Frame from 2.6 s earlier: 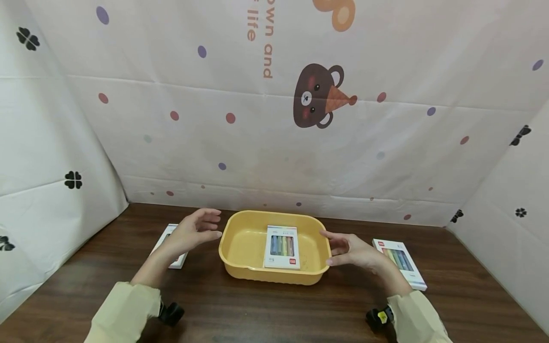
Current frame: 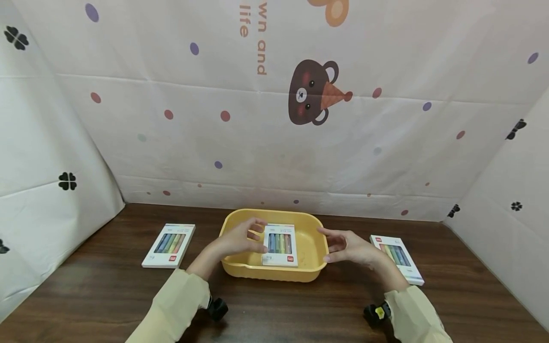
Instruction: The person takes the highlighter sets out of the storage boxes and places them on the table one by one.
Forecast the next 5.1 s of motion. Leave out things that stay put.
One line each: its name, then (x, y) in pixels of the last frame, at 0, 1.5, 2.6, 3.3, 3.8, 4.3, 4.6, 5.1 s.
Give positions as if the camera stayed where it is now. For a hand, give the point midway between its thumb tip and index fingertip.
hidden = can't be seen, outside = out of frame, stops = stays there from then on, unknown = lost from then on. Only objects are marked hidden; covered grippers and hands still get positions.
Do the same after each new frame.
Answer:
left hand: (269, 239) (272, 253) (273, 251) (276, 244) (278, 244) (281, 244) (280, 245) (280, 251)

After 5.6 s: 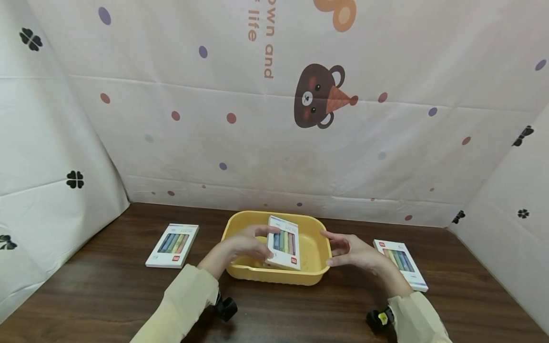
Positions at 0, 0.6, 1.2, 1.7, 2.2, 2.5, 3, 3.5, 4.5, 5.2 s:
white highlighter box with window: (283, 242) (281, 240) (277, 239) (273, 241) (267, 247) (264, 253) (256, 265) (255, 274) (246, 301) (244, 315)
left hand: (278, 247) (274, 244) (268, 244) (263, 246) (257, 252) (254, 258) (244, 272) (243, 280) (232, 308) (227, 322)

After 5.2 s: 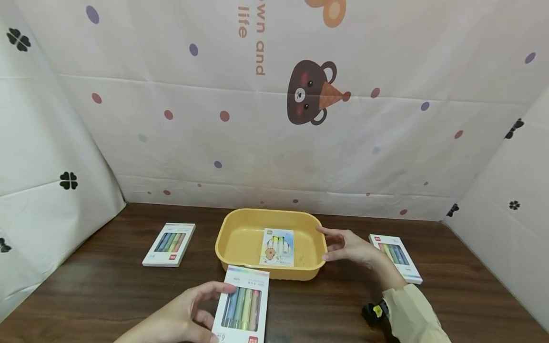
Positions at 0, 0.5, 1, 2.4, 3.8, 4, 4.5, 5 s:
white highlighter box with window: (242, 309) (239, 314) (238, 317) (237, 322) stops
left hand: (226, 317) (223, 323) (223, 325) (222, 308) (224, 256) (224, 248) (228, 231) (228, 225)
right hand: (322, 244) (322, 244) (322, 244) (322, 245) (321, 245) (321, 243) (322, 226) (305, 233)

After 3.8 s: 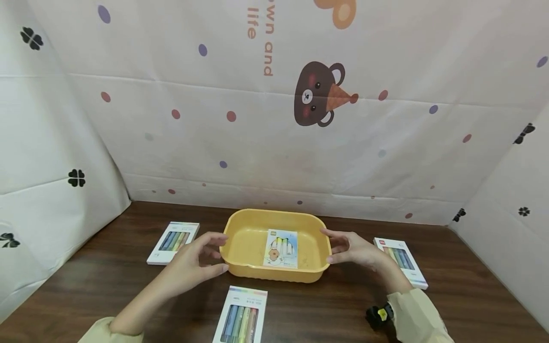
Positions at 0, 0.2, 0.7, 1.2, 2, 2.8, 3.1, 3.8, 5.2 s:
light blue cartoon highlighter box: (281, 249) (281, 249) (281, 249) (281, 249) (281, 249) (272, 249) (260, 248) (250, 246) (249, 240)
left hand: (228, 256) (229, 248) (232, 231) (232, 225) (236, 232) stops
right hand: (326, 247) (326, 246) (327, 229) (310, 235) (290, 251) (280, 257) (271, 258) (259, 258) (256, 247)

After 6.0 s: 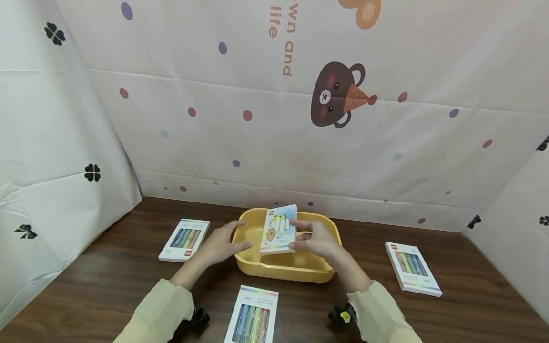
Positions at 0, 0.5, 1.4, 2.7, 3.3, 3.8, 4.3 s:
light blue cartoon highlighter box: (279, 229) (289, 226) (309, 230) (322, 253) (327, 271) (331, 291) (333, 307)
right hand: (291, 235) (303, 234) (328, 238) (344, 263) (349, 282) (357, 305) (362, 323)

